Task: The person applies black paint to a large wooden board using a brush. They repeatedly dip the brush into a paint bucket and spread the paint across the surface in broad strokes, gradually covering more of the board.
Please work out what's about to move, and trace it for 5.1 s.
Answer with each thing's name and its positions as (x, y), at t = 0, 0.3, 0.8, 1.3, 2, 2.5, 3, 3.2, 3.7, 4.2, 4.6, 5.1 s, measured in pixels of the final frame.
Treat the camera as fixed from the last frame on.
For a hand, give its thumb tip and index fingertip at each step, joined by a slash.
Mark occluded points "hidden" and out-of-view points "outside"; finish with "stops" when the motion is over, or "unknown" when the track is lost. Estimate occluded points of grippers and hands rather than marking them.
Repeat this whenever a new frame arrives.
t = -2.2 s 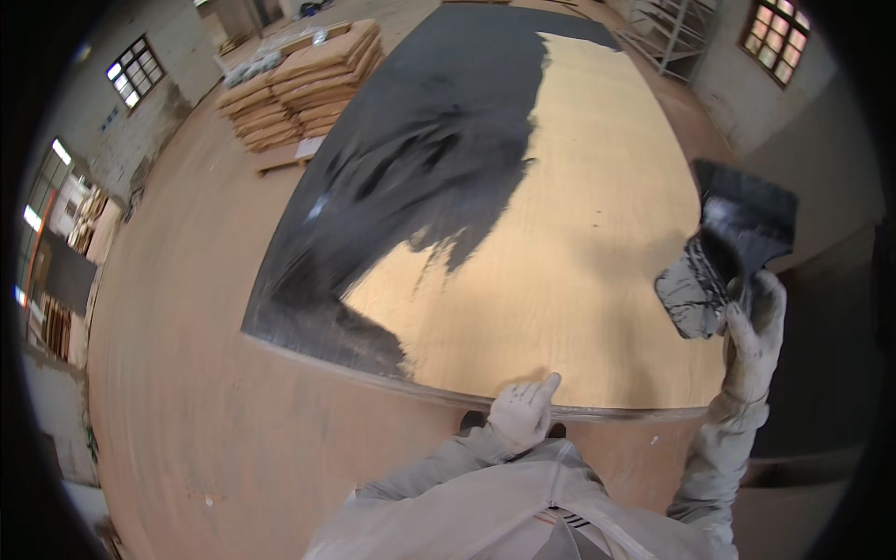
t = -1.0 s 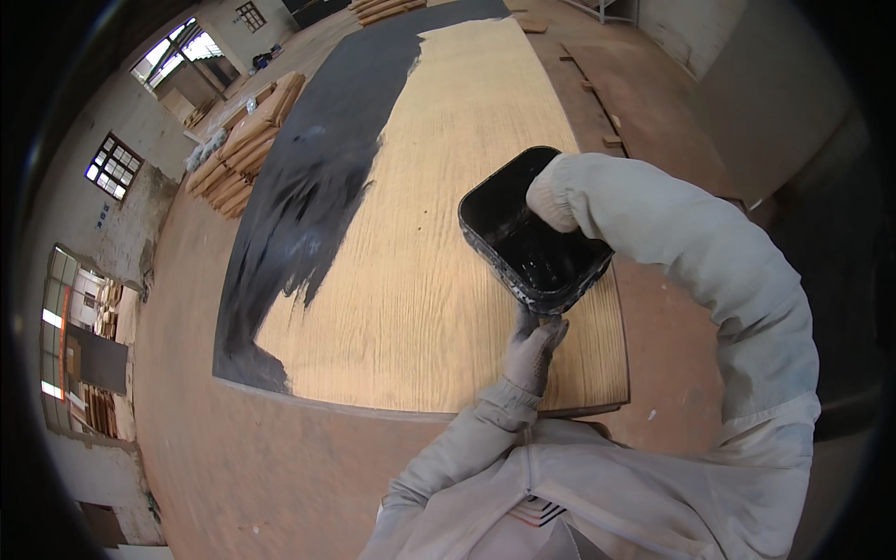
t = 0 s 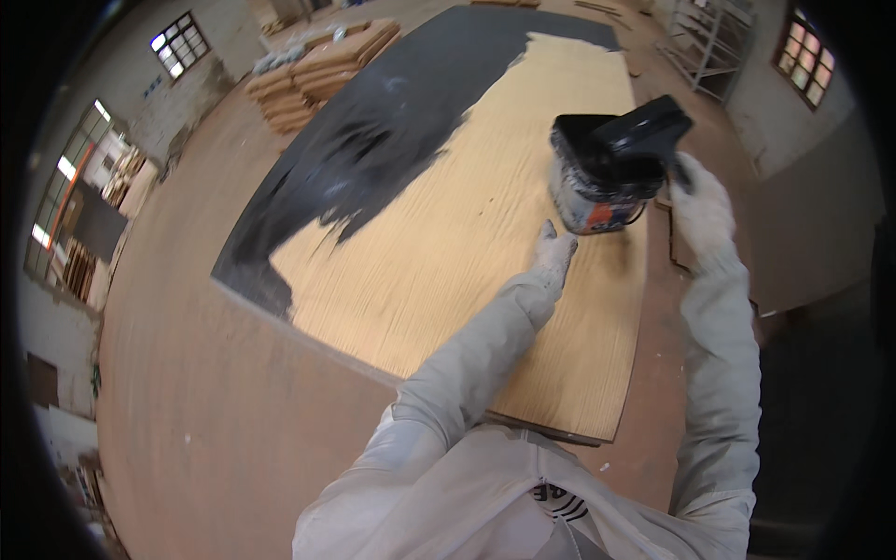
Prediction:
wide black paint brush (spreader): (647, 136) (658, 255) (533, 311) (317, 257) (506, 303) (525, 284) (552, 407) (549, 407) (521, 410) (382, 358) (473, 391) (354, 345)
left hand: (569, 235)/(552, 221) (476, 307)/(464, 286) (351, 411)/(354, 393) (321, 427)/(325, 418) (336, 419)/(341, 411) (351, 442)/(357, 437) (348, 443)/(353, 438) (339, 421)/(344, 417) (319, 439)/(323, 437) (317, 413)/(322, 410) (319, 435)/(324, 433) (320, 424)/(325, 420)
right hand: (676, 181)/(681, 153) (690, 317)/(694, 283) (520, 358)/(541, 334) (312, 285)/(329, 273) (506, 331)/(515, 326) (516, 306)/(523, 305) (543, 449)/(561, 434) (543, 444)/(558, 434) (501, 451)/(524, 440) (376, 399)/(397, 393) (455, 427)/(480, 414) (348, 388)/(368, 367)

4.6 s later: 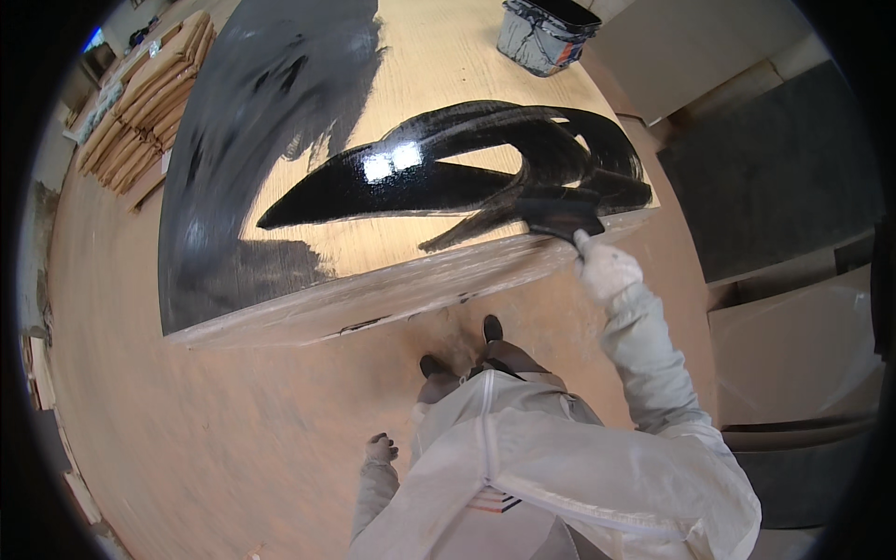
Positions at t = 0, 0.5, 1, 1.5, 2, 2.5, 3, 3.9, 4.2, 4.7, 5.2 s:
wide black paint brush (spreader): (563, 218) (433, 252) (423, 226) (487, 191) (581, 139) (402, 121) (359, 153) (309, 186) (306, 201) (285, 202) (298, 220)
left hand: (384, 434)/(384, 429) (376, 423)/(375, 416) (390, 432)/(389, 427) (394, 434)/(393, 430) (408, 431)/(406, 428) (432, 437)/(429, 434) (489, 444)/(488, 440) (478, 441)/(473, 438) (473, 444)/(468, 442) (483, 443)/(480, 440) (484, 442)/(480, 439)
right hand: (575, 256)/(577, 237) (463, 299)/(462, 264) (452, 244)/(467, 259) (526, 218)/(520, 202) (607, 160)/(597, 146) (440, 121)/(427, 122) (397, 134)/(387, 137) (342, 142)/(319, 158) (331, 144)/(309, 169) (298, 146)/(278, 169) (309, 167)/(295, 179)

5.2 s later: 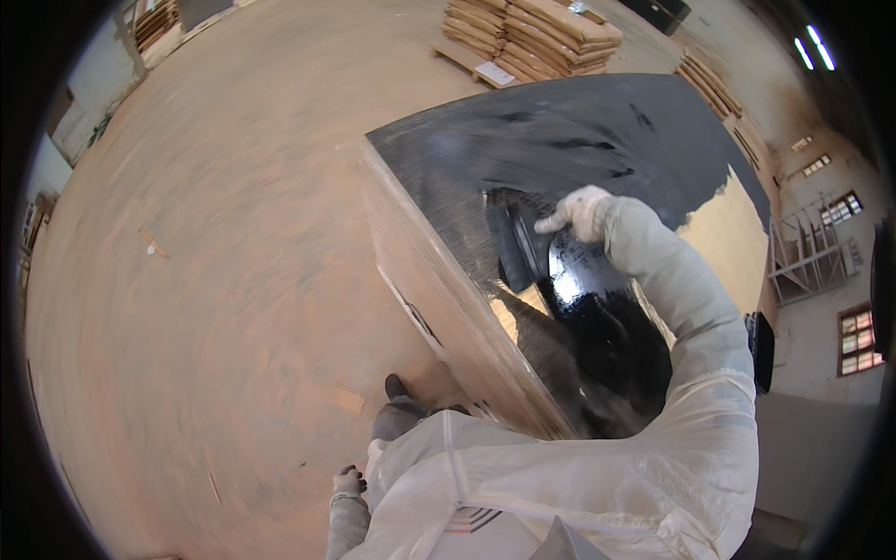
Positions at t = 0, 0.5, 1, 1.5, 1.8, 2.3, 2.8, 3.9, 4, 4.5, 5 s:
wide black paint brush (spreader): (517, 242) (579, 237) (553, 325) (535, 321) (518, 309) (512, 297) (518, 302) (564, 367) (576, 394) (592, 377) (608, 446)
left hand: (354, 468)/(354, 462) (341, 461)/(341, 455) (360, 471)/(359, 465) (356, 480)/(355, 475) (367, 492)/(366, 487) (362, 484)/(362, 479) (364, 488)/(362, 483) (356, 475)/(356, 471) (351, 467)/(351, 462) (368, 491)/(366, 485) (398, 531)/(394, 524)
right hand: (564, 236)/(549, 225) (627, 256)/(604, 234) (611, 307)/(575, 308) (594, 290)/(554, 301) (572, 283)/(540, 286) (572, 260)/(527, 269) (569, 274)/(534, 277) (621, 345)/(585, 354) (636, 371)/(602, 380) (637, 363)/(613, 361) (655, 427)/(629, 432)

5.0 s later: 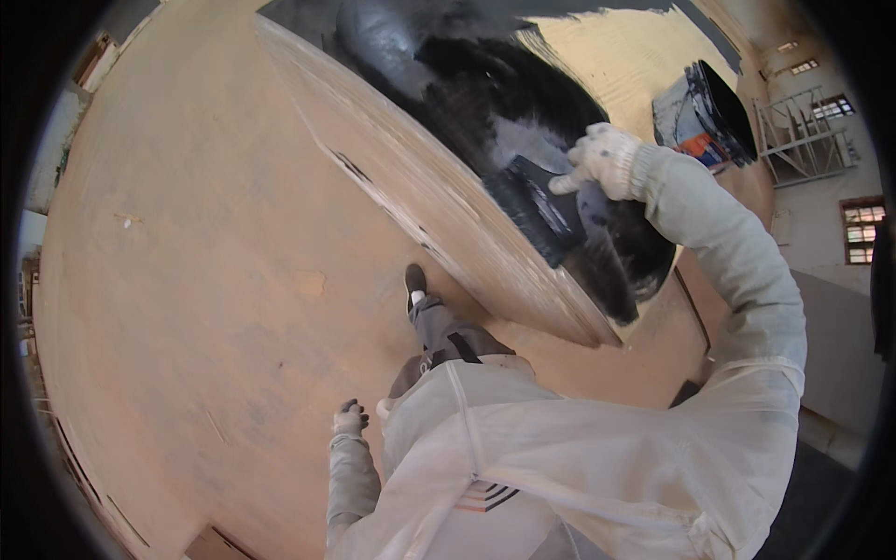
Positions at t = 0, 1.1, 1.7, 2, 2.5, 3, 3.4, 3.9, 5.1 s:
wide black paint brush (spreader): (536, 207) (620, 266) (597, 277) (595, 284) (616, 264) (571, 205) (574, 172) (591, 254) (487, 58)
left hand: (356, 404)/(355, 397) (480, 461)/(475, 455) (482, 457)/(477, 452) (484, 461)/(479, 455) (486, 459)/(481, 453) (481, 461)/(476, 455) (460, 421)/(456, 413) (593, 329)/(578, 285) (455, 56)/(468, 49)
right hand: (594, 174)/(561, 186) (669, 236)/(633, 243) (639, 244)/(607, 253) (637, 249)/(607, 258) (662, 234)/(628, 240) (616, 186)/(588, 181) (633, 185)/(593, 163) (583, 300)/(561, 273) (657, 412)/(658, 400)

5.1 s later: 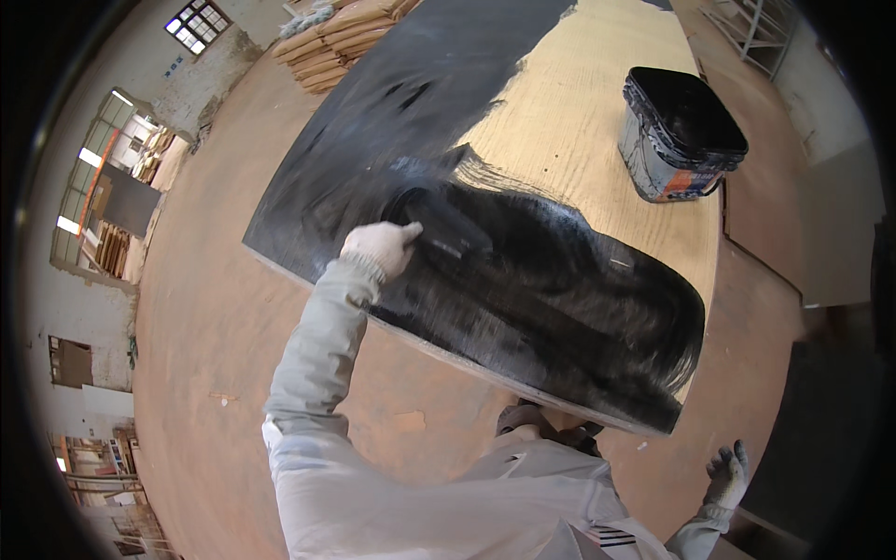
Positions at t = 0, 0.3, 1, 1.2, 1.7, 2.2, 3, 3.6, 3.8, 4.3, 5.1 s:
wide black paint brush (spreader): (441, 224) (482, 172) (486, 162) (490, 145) (482, 142) (515, 192) (601, 230) (606, 235) (607, 246) (577, 216) (451, 199)
left hand: (412, 243)/(421, 223) (445, 181)/(454, 170) (455, 164)/(465, 154) (455, 148)/(463, 139) (450, 145)/(460, 137) (485, 195)/(489, 191) (565, 234)/(562, 221) (592, 263)/(582, 256) (597, 269)/(589, 254) (556, 238)/(549, 222) (419, 216)/(424, 200)
right hand: (735, 454)/(739, 435) (732, 466)/(741, 451) (660, 508)/(665, 500) (650, 510)/(653, 502) (628, 516)/(633, 514) (631, 507)/(635, 499) (641, 499)/(645, 496) (665, 480)/(666, 473) (670, 474)/(671, 466) (676, 466)/(676, 457) (617, 485)/(613, 484)

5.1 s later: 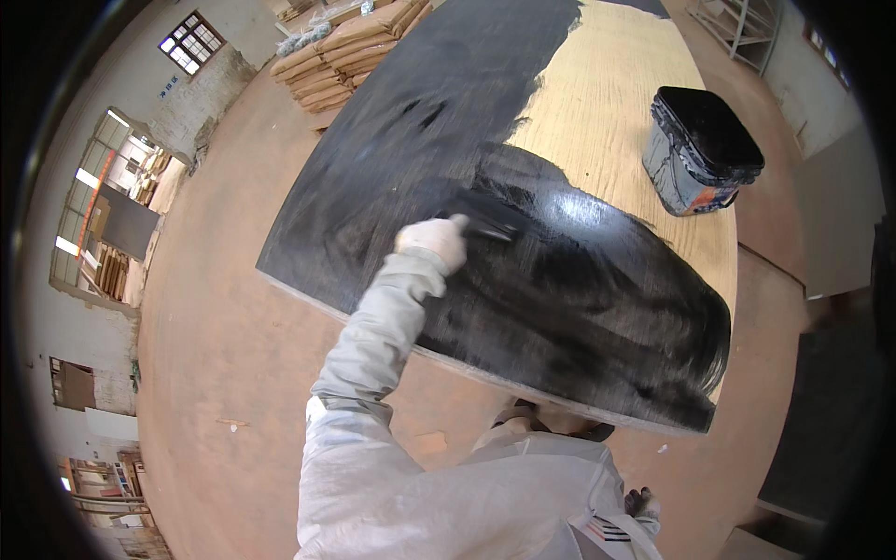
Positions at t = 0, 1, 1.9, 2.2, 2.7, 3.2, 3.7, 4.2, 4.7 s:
wide black paint brush (spreader): (484, 218) (446, 228) (673, 315) (678, 376) (710, 335) (700, 342) (708, 259) stops
left hand: (454, 237)/(455, 220) (410, 250)/(419, 229) (629, 304)/(651, 298) (649, 354)/(670, 350) (685, 322)/(696, 318) (681, 321)/(692, 315) (698, 241)/(701, 234) (700, 230)/(702, 226) (698, 232)/(695, 224)
right hand: (644, 486)/(641, 486) (627, 496)/(629, 493) (620, 518)/(627, 512) (599, 518)/(605, 519) (602, 519)/(609, 515) (601, 516)/(605, 518) (586, 531)/(589, 534) (573, 531)/(576, 530) (577, 533)/(582, 535)

